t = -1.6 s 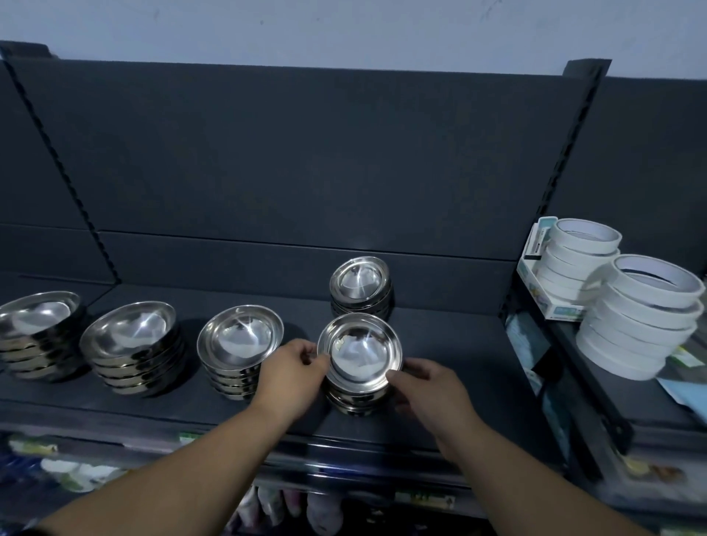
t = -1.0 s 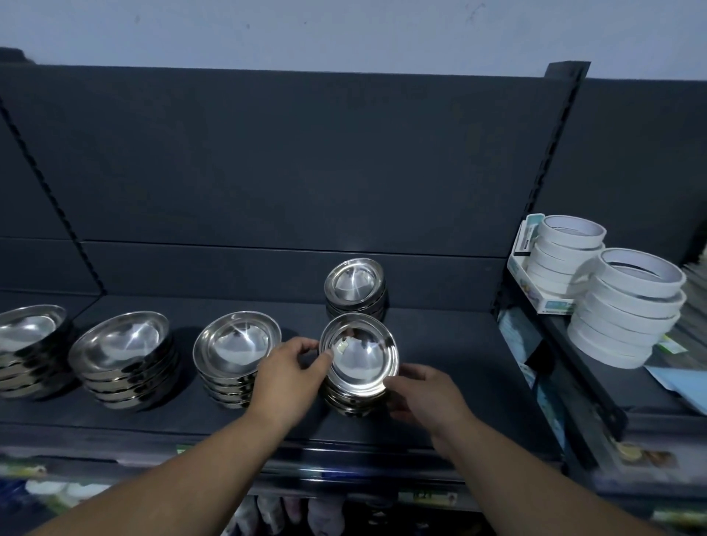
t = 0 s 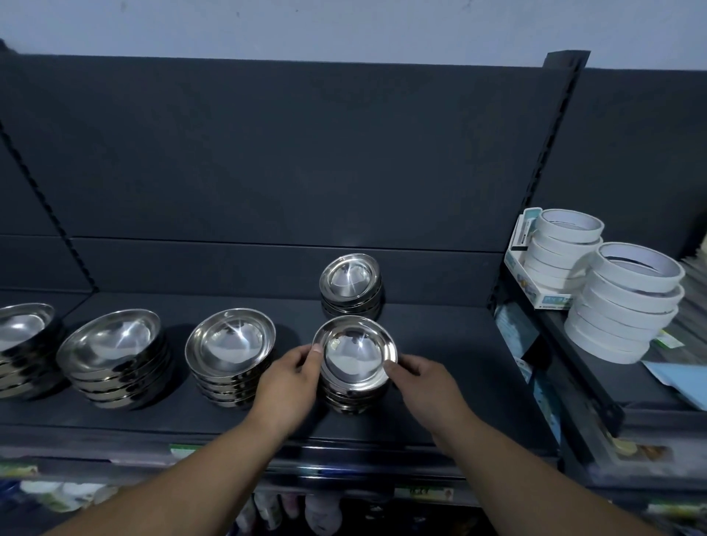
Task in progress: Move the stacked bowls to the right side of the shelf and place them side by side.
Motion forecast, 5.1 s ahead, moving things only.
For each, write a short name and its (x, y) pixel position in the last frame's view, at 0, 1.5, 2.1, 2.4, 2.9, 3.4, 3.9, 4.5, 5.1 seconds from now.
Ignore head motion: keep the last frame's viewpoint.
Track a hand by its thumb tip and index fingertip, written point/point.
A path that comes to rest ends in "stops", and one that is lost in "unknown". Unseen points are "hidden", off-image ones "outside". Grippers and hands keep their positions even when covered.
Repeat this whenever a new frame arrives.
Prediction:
left hand: (316, 341)/(314, 339) (314, 344)/(315, 334) (315, 350)/(322, 348) (316, 340)/(315, 321) (325, 344)/(316, 318) (346, 360)/(305, 326) (358, 390)/(318, 335) (351, 361)/(306, 327) (331, 294)/(310, 265)
right hand: (385, 360)/(384, 353) (385, 355)/(383, 341) (386, 357)/(382, 354) (388, 352)/(390, 335) (389, 349)/(384, 334) (379, 363)/(399, 326) (371, 381)/(385, 327) (394, 357)/(401, 330) (395, 303)/(404, 289)

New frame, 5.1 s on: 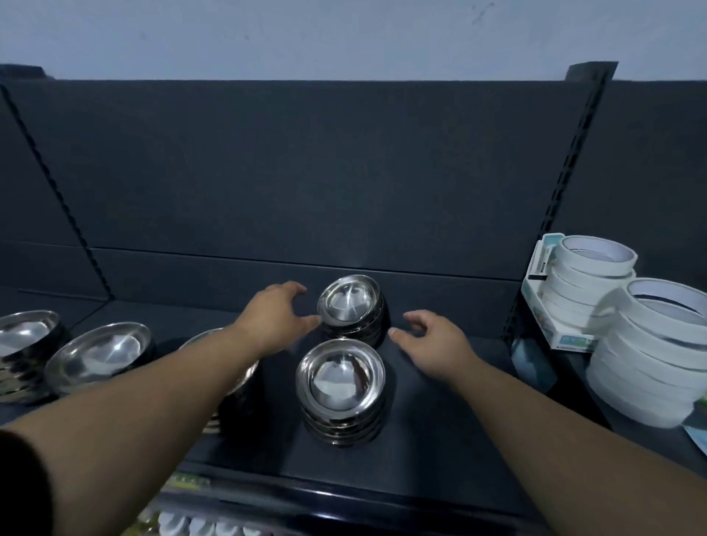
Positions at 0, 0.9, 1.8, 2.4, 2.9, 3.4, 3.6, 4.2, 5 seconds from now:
stack of steel bowls: (352, 307) (349, 303) (423, 286) (472, 406) (468, 409) stops
left hand: (321, 317)/(304, 285) (334, 321)/(342, 286) (400, 312)/(403, 267) (467, 470)/(444, 385) (472, 467)/(426, 384) (463, 454)/(431, 378) (460, 452)/(424, 371) (467, 457)/(416, 357) (458, 444)/(418, 360)
right hand: (388, 330)/(402, 315) (340, 312)/(376, 286) (424, 284)/(442, 273) (485, 393)/(498, 378) (487, 414)/(498, 385) (486, 428)/(501, 386) (493, 417)/(505, 383) (475, 464)/(506, 384) (476, 453)/(501, 402)

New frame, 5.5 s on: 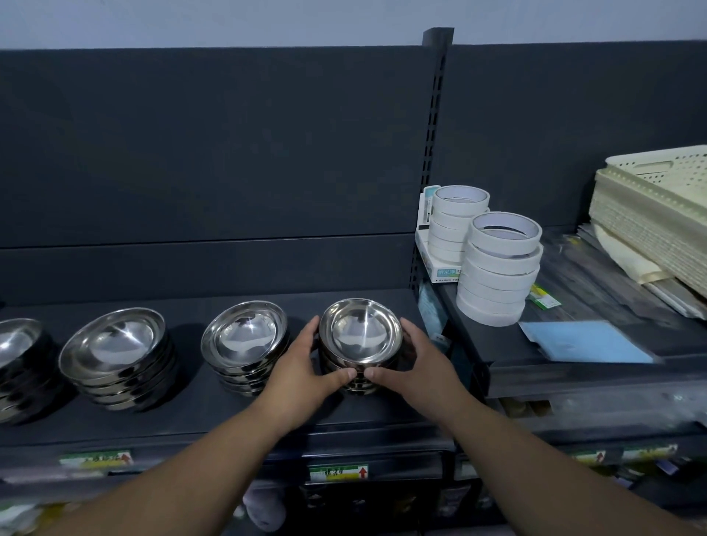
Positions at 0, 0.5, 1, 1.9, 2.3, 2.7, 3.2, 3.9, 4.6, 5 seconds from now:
left hand: (355, 374)/(319, 312) (353, 384)/(312, 318) (361, 383)/(326, 334) (357, 382)/(326, 335) (348, 353)/(320, 317) (349, 353)/(319, 315) (321, 408)/(306, 387) (255, 385)/(229, 345) (246, 376)/(209, 323) (240, 375)/(214, 325)
right hand: (364, 374)/(398, 316) (368, 380)/(398, 314) (373, 380)/(387, 320) (375, 382)/(391, 329) (374, 355)/(391, 308) (373, 358)/(389, 314) (367, 407)/(381, 400) (269, 374)/(291, 317) (262, 372)/(293, 320) (262, 371)/(289, 319)

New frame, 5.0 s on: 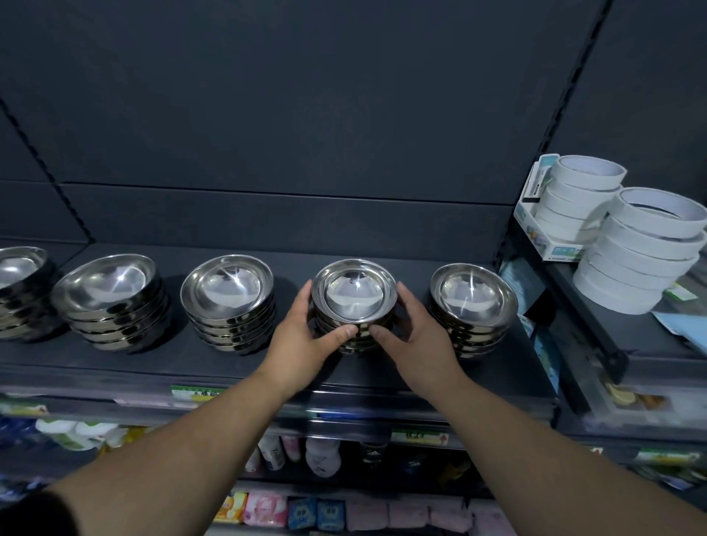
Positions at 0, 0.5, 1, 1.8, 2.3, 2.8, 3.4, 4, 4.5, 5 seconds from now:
stack of steel bowls: (230, 302) (230, 302) (230, 302) (230, 302) (230, 302) (230, 302) (234, 300) (245, 296) stops
stack of steel bowls: (112, 302) (112, 302) (112, 302) (112, 302) (112, 302) (112, 302) (124, 294) (132, 291) stops
stack of steel bowls: (25, 293) (25, 293) (25, 293) (25, 293) (25, 293) (25, 293) (25, 293) (25, 293) (31, 291) (43, 290)
left hand: (358, 332)/(318, 279) (381, 311)/(361, 263) (450, 311)/(424, 277) (435, 382)/(417, 348) (134, 420)/(132, 386) (107, 365)/(49, 321) (142, 342)/(95, 292) (113, 350)/(79, 304) outside (12, 337)/outside
right hand: (371, 331)/(395, 282) (447, 297)/(466, 262) (473, 345)/(502, 291) (467, 385)/(487, 362) (243, 409)/(273, 373) (199, 367)/(274, 321) (206, 349)/(268, 301) (196, 361)/(228, 351) (68, 339)/(166, 292) (81, 326)/(153, 274)

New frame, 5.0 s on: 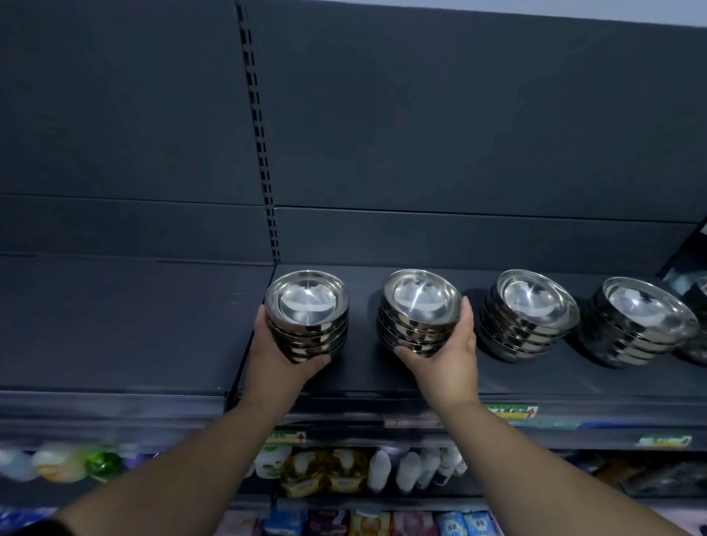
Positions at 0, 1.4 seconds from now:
left hand: (331, 362)/(276, 301) (330, 341)/(272, 290)

